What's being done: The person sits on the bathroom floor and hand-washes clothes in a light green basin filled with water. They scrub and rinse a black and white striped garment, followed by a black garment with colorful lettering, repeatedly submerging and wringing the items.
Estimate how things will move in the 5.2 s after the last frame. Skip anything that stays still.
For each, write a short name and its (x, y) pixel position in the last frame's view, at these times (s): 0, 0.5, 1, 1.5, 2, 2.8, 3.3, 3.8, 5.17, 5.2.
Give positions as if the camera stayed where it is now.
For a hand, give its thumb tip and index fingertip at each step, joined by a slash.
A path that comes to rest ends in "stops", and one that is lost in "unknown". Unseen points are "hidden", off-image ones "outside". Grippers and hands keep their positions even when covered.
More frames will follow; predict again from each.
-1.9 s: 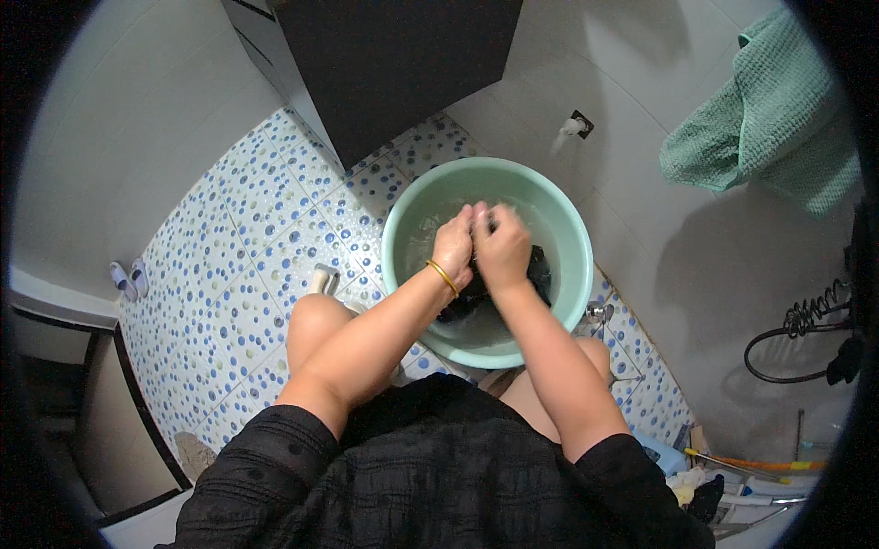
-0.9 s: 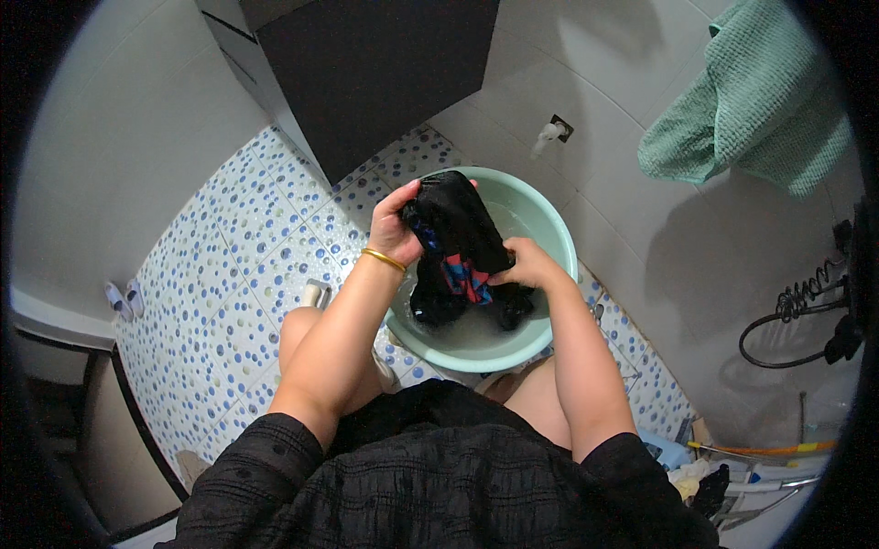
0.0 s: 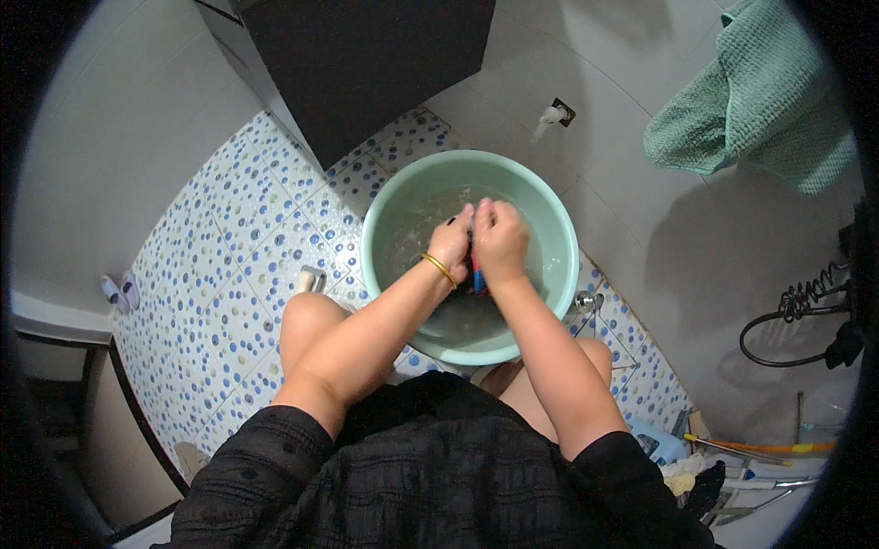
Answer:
black garment with red and blue lettering: (474, 272) (482, 262) (463, 247) (452, 251) (476, 268) (496, 248) (479, 255) (478, 253) (473, 261) (471, 264)
left hand: (471, 202)/(481, 212) (481, 207)/(490, 220) (440, 188)/(457, 181) (433, 175)/(465, 181) (468, 203)/(482, 207) (473, 258)/(465, 233) (447, 199)/(466, 207) (472, 192)/(487, 205) (462, 198)/(476, 209) (460, 200)/(474, 211)
right hand: (485, 204)/(487, 220) (509, 187)/(504, 204) (498, 250)/(501, 219) (467, 223)/(469, 209) (483, 190)/(489, 209) (571, 191)/(568, 176) (443, 224)/(459, 218) (494, 183)/(513, 177) (478, 214)/(482, 205) (474, 218)/(479, 206)

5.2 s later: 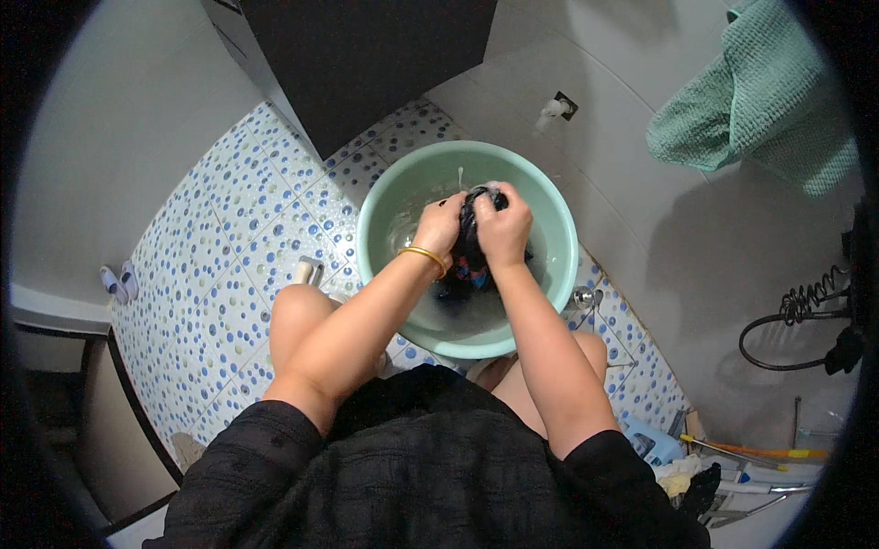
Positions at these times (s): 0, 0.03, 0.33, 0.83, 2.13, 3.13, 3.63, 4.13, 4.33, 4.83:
black garment with red and blue lettering: (468, 253) (466, 256) (471, 255) (500, 254) (474, 244) (477, 249) (513, 205) (470, 258) (464, 262) (468, 232)
left hand: (458, 188)/(472, 200) (456, 190)/(470, 201) (466, 199)/(477, 212) (417, 268)/(436, 246) (437, 185)/(467, 199) (403, 180)/(387, 180) (381, 81)/(380, 69) (414, 199)/(407, 187) (426, 260)/(439, 211) (437, 193)/(441, 191)
right hand: (473, 204)/(477, 195) (469, 208)/(475, 196) (485, 203)/(489, 191) (619, 200)/(624, 198) (463, 183)/(475, 195) (570, 254)/(584, 238) (688, 163)/(696, 149) (566, 226)/(569, 215) (501, 267)/(518, 222) (496, 231)/(496, 220)

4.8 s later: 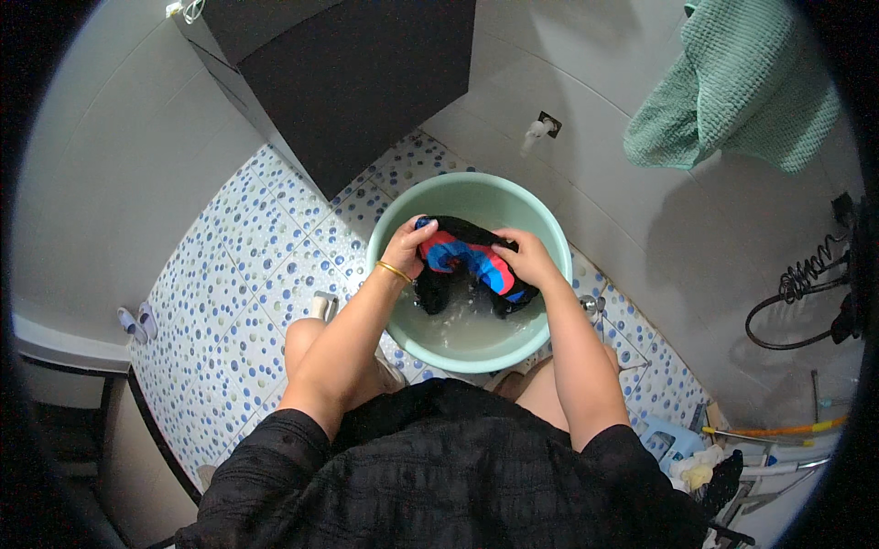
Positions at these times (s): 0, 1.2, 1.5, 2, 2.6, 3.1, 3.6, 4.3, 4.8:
black garment with red and blue lettering: (468, 258) (464, 276) (467, 272) (462, 243) (466, 266) (478, 283) (487, 258) (461, 275) (478, 260)
left hand: (436, 225)/(439, 223) (461, 224)/(475, 239) (476, 248)/(463, 238) (418, 196)/(435, 197) (455, 213)/(471, 231) (479, 230)/(489, 236) (456, 286)/(454, 252) (456, 213)/(464, 229) (439, 243)/(439, 221)
right hand: (494, 254)/(493, 243) (465, 220)/(472, 236) (478, 214)/(480, 213) (521, 229)/(519, 206) (454, 234)/(463, 241) (481, 216)/(487, 214) (539, 212)/(530, 202) (439, 256)/(448, 245) (531, 230)/(529, 213)

